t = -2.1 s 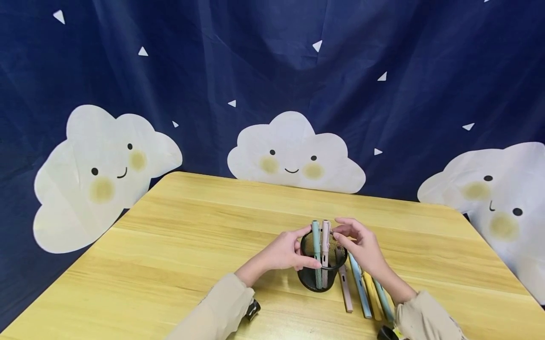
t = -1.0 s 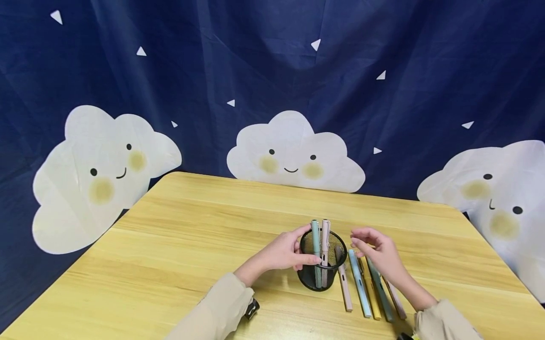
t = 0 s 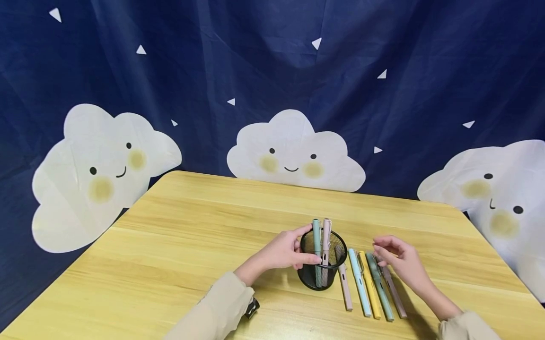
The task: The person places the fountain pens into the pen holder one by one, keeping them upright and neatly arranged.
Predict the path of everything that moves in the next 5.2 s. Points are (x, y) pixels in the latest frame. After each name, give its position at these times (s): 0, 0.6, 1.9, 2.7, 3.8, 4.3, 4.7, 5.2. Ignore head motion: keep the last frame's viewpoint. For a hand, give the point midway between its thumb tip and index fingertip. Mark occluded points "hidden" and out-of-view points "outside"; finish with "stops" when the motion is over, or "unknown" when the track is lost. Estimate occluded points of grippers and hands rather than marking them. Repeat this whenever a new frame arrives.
pale pink fountain pen: (391, 285) (391, 285) (391, 285) (389, 284) (393, 285) (395, 284) (395, 281) (393, 274)
right hand: (374, 247) (381, 250) (379, 261) (379, 263) (380, 267) (383, 267) (385, 264) (385, 254)

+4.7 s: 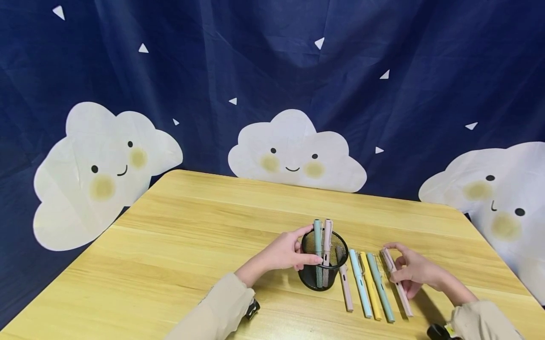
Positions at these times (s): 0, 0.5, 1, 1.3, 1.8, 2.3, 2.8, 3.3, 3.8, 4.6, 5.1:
pale pink fountain pen: (397, 282) (395, 275) (391, 268) (389, 261) (382, 254) (379, 253) (372, 247) (367, 237) (366, 225) (362, 216) (357, 218)
right hand: (386, 264) (386, 255) (386, 247) (386, 243) (381, 234) (375, 233) (370, 225) (368, 219) (369, 211) (370, 207) (360, 209)

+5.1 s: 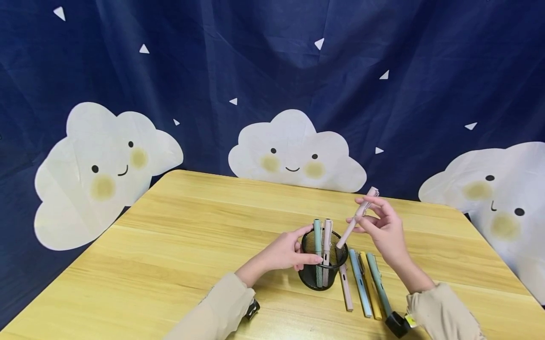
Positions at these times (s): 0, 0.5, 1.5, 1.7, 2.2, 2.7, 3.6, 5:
pale pink fountain pen: (357, 218) (352, 224) (342, 232) (343, 233) (338, 240) (335, 245) (332, 251) (329, 253)
right hand: (359, 208) (355, 212) (350, 212) (348, 214) (341, 220) (338, 224) (339, 225) (344, 230)

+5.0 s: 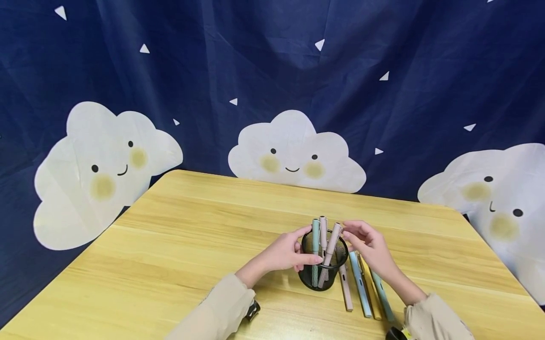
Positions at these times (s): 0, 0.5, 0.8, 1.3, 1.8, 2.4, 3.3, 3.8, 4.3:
right hand: (344, 230) (354, 237) (360, 241) (368, 251) (374, 254) (376, 262) stops

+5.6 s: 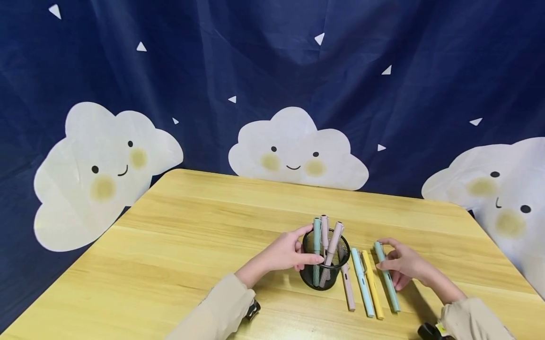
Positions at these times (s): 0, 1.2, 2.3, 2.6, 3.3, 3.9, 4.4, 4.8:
mint green fountain pen: (387, 277) (383, 260) (374, 238) (366, 228) (357, 224) (350, 230) (346, 232) (344, 234)
right hand: (376, 255) (378, 237) (374, 214) (371, 203) (366, 204) (359, 206) (352, 208) (348, 213)

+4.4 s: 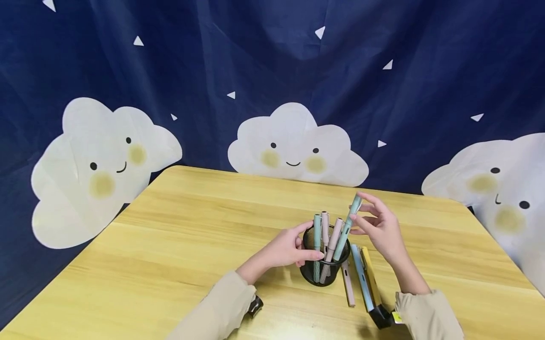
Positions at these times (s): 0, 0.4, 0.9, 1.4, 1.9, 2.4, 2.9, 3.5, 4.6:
mint green fountain pen: (347, 229) (344, 231) (341, 239) (335, 251) stops
right hand: (352, 205) (348, 210) (346, 218) (342, 226) (342, 223) (348, 220) (350, 222) (355, 226) (361, 246)

